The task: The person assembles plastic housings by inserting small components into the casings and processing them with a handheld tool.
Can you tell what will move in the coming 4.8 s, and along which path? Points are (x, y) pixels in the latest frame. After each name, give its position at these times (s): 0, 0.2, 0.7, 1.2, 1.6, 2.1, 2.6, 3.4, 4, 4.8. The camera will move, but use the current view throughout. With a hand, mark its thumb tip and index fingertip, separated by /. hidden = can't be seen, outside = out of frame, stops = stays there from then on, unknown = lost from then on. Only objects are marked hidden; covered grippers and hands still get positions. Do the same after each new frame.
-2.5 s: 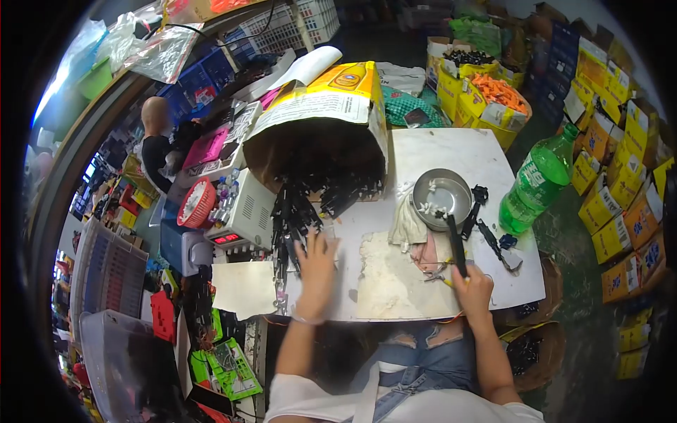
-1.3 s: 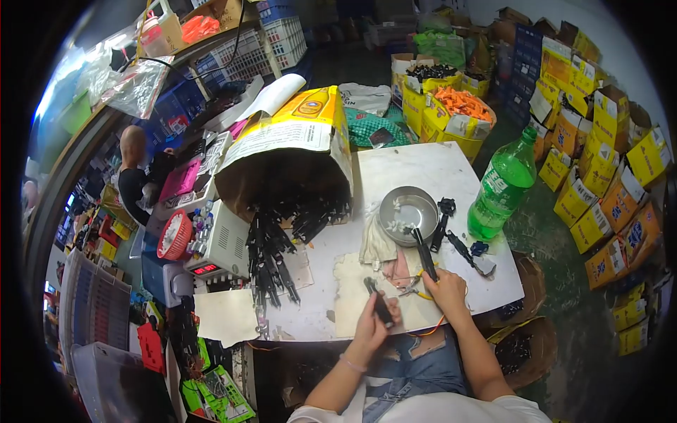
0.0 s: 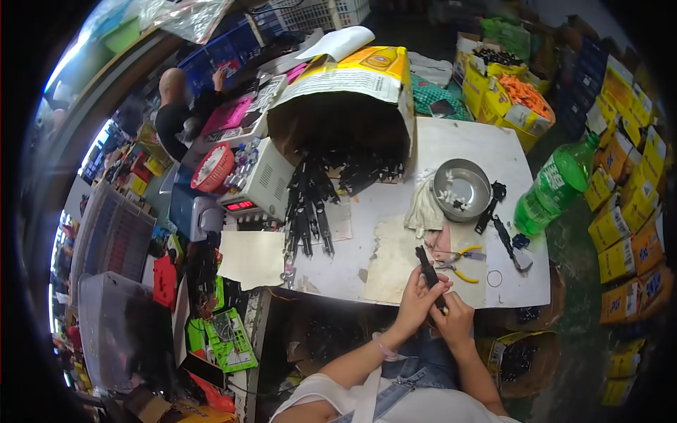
yellow test plug with twisted wire: (443, 310) (442, 312) (463, 296) (477, 266) (475, 267) (472, 263) (447, 291) (453, 281) (477, 265) (520, 282)
black plastic housing: (429, 275) (427, 278) (458, 262) (472, 234) (469, 234) (469, 233) (432, 262) hidden hidden hidden
black plastic housing: hidden hidden hidden hidden (373, 263) (403, 276) (398, 283) (444, 246) (473, 234) (527, 249)
black plastic housing: hidden hidden hidden hidden hidden hidden hidden hidden (366, 188) (412, 268)
left hand: (441, 283)/(433, 262) (436, 285)/(429, 264) (407, 269)/(404, 246) (334, 229)/(337, 216) (377, 255)/(383, 263) (399, 283)/(410, 277) (401, 303)/(407, 284) (392, 250)/(383, 234) (361, 199)/(354, 188) (407, 271)/(413, 256)
right hand: (429, 304)/(440, 297) (428, 304)/(438, 299) (453, 285)/(461, 290) (469, 254)/(474, 260) (466, 254)/(472, 262) (464, 254)/(470, 261) (432, 284)/(442, 281) (440, 270)/(449, 274) (469, 254)/(474, 258) (512, 274)/(508, 282)

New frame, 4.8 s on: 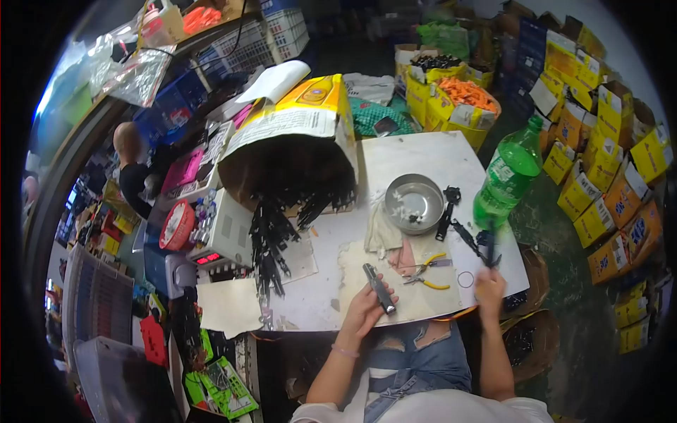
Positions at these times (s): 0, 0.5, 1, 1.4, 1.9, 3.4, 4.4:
yellow test plug with twisted wire: (491, 277) (418, 329) (400, 322) (412, 314) (441, 272) (437, 275) (490, 347)
black plastic housing: (380, 289) (392, 299) (376, 294) (397, 285) (430, 245) (429, 246) hidden
left hand: (375, 293)/(379, 277) (403, 303)/(394, 284) (391, 298)/(378, 285) (377, 294)/(362, 278) (367, 292)/(366, 282) (365, 293)/(369, 288) outside
right hand: (481, 271)/(479, 280) (404, 326)/(418, 322) (389, 320)/(398, 311) (397, 308)/(407, 307) (429, 265)/(436, 268) (428, 265)/(435, 271) (490, 348)/(478, 351)

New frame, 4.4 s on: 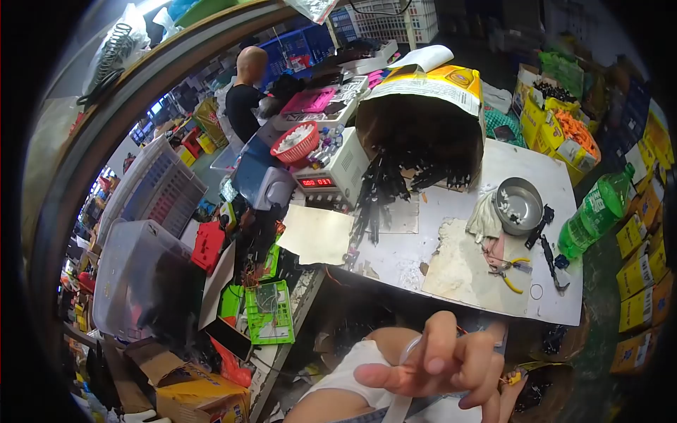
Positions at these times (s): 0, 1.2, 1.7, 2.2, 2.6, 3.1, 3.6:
yellow test plug with twisted wire: (513, 379) (577, 347) (549, 354) (528, 358) (515, 360) (496, 366) hidden
left hand: (344, 368)/(432, 371) (415, 302)/(446, 295) unknown
right hand: (513, 380)/(501, 378) (593, 342)/(592, 320) unknown

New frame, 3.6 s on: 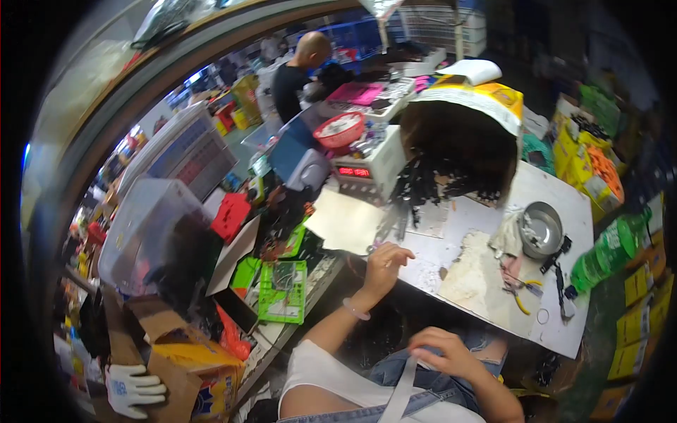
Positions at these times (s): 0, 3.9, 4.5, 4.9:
yellow test plug with twisted wire: hidden hidden (502, 371) (518, 379)
bunch of black plastic housings: (471, 183) hidden (468, 222) (468, 216)

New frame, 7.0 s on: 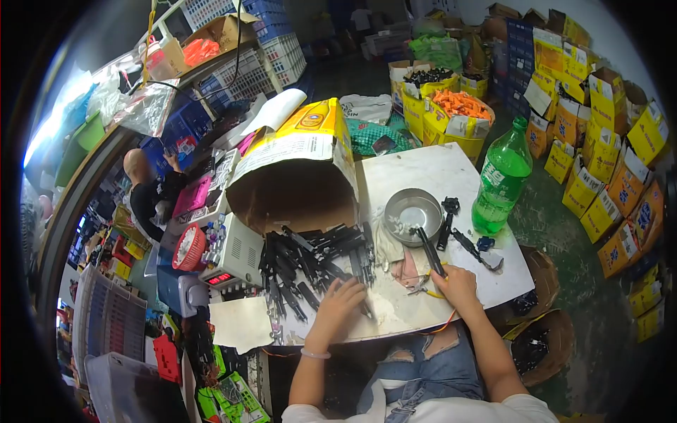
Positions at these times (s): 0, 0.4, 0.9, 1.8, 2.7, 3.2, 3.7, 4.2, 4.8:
yellow test plug with twisted wire: (444, 278) (444, 278) (463, 289) (430, 329) (455, 305) (461, 311) (527, 310) (430, 323) (425, 340)
black plastic housing: (431, 252) (431, 252) (459, 255) hidden hidden hidden hidden hidden hidden
black plastic housing: (360, 301) (398, 317) (408, 328) (411, 300) (451, 276) (464, 277) hidden hidden hidden
left hand: (355, 306)/(364, 295) (390, 310)/(392, 298) (407, 332)/(413, 322) (416, 307)/(406, 293) (355, 245)/(350, 233) (397, 315)/(400, 305) (394, 315)/(399, 299) (397, 319)/(401, 304) (401, 322)/(387, 306)
right hand: (433, 272)/(442, 275) (433, 273)/(441, 275) (469, 273)/(465, 280) (416, 324)/(427, 321) (444, 297)/(449, 301) (457, 301)/(456, 307) (543, 289)/(527, 300) (413, 322)/(419, 326) (414, 337)/(426, 333)

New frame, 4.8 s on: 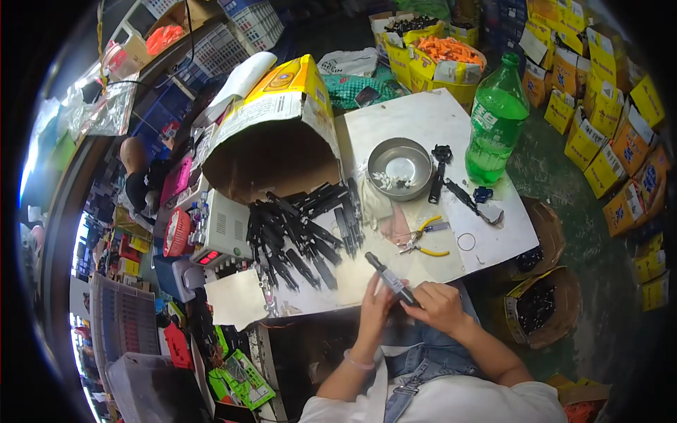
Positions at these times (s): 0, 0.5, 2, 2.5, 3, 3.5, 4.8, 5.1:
yellow test plug with twisted wire: (418, 307) (423, 308) (425, 241) (517, 284) (531, 303) (497, 288) outside (521, 408)
black plastic housing: (391, 279) (393, 280) (411, 212) hidden hidden hidden hidden hidden
left hand: (391, 287)/(377, 269) (410, 289)/(391, 263) (359, 264)/(360, 253) (362, 266)/(366, 258) (350, 226)/(345, 219) (352, 190)/(348, 183) (392, 249)/(382, 237) (377, 263)/(371, 248)
right hand: (406, 304)/(419, 298) (405, 306)/(417, 297) (410, 239)/(419, 235) (521, 262)/(515, 276) (546, 283)/(532, 288) (512, 264)/(500, 268) outside/(572, 410) (553, 417)/(546, 386)

